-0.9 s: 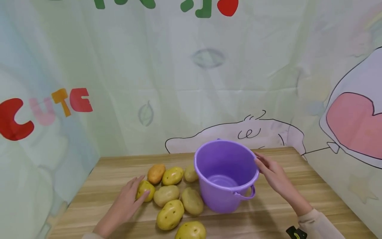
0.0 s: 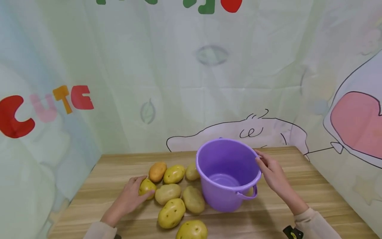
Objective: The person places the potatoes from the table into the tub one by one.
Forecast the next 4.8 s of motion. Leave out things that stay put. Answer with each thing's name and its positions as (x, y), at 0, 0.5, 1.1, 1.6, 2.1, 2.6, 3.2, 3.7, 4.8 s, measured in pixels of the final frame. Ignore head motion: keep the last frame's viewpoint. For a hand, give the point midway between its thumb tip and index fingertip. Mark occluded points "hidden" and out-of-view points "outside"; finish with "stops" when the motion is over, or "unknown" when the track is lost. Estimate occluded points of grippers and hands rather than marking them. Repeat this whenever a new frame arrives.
yellow potato: (146, 189) (147, 189) (146, 189) (146, 189) (145, 188) (142, 187) (146, 183) (149, 179) (166, 164)
left hand: (145, 181) (144, 182) (144, 183) (144, 183) (142, 182) (140, 181) (144, 177) (147, 174) (164, 159)

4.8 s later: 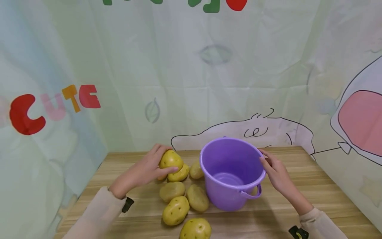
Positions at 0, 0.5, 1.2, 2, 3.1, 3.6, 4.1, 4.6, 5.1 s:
yellow potato: (171, 162) (181, 155) (199, 153) (216, 162) (227, 161) (227, 164) (226, 167) (231, 178) (231, 178)
left hand: (169, 157) (179, 150) (197, 149) (214, 159) (225, 158) (226, 162) (225, 163) (221, 157) (217, 154)

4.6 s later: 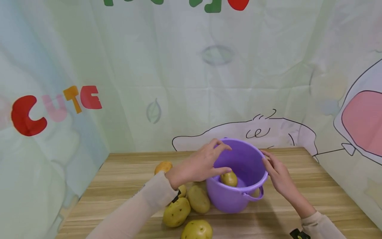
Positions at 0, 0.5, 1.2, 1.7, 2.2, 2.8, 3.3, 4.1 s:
left hand: (223, 158) (219, 155) (211, 151) (198, 146) (184, 144) (172, 147) (166, 152) (160, 159)

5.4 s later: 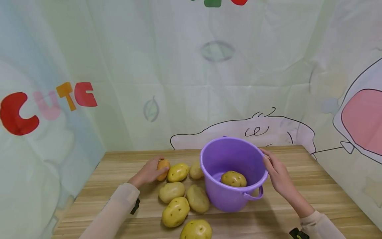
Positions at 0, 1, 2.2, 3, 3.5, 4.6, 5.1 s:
orange potato: (162, 169) (161, 168) (160, 164) (171, 165) (177, 162) (199, 152) (210, 153)
left hand: (160, 162) (158, 160) (159, 157) (170, 157) (176, 154) (198, 145) (210, 146)

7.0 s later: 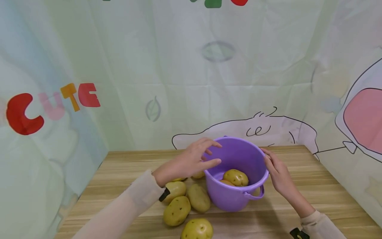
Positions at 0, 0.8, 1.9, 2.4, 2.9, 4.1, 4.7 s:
left hand: (214, 154) (201, 153) (183, 173) (183, 189) (182, 197) (181, 207) (181, 207)

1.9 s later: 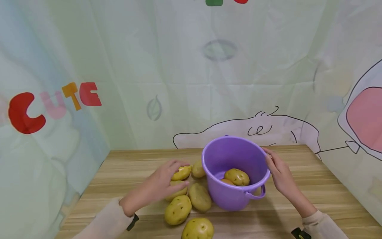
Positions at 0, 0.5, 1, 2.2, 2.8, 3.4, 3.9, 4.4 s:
yellow potato: (178, 210) (178, 210) (178, 210) (179, 210) (180, 210) (179, 211) (177, 209) (175, 200)
left hand: (183, 172) (184, 188) (182, 197) (182, 206) (182, 206) (181, 206) (178, 203) (177, 196)

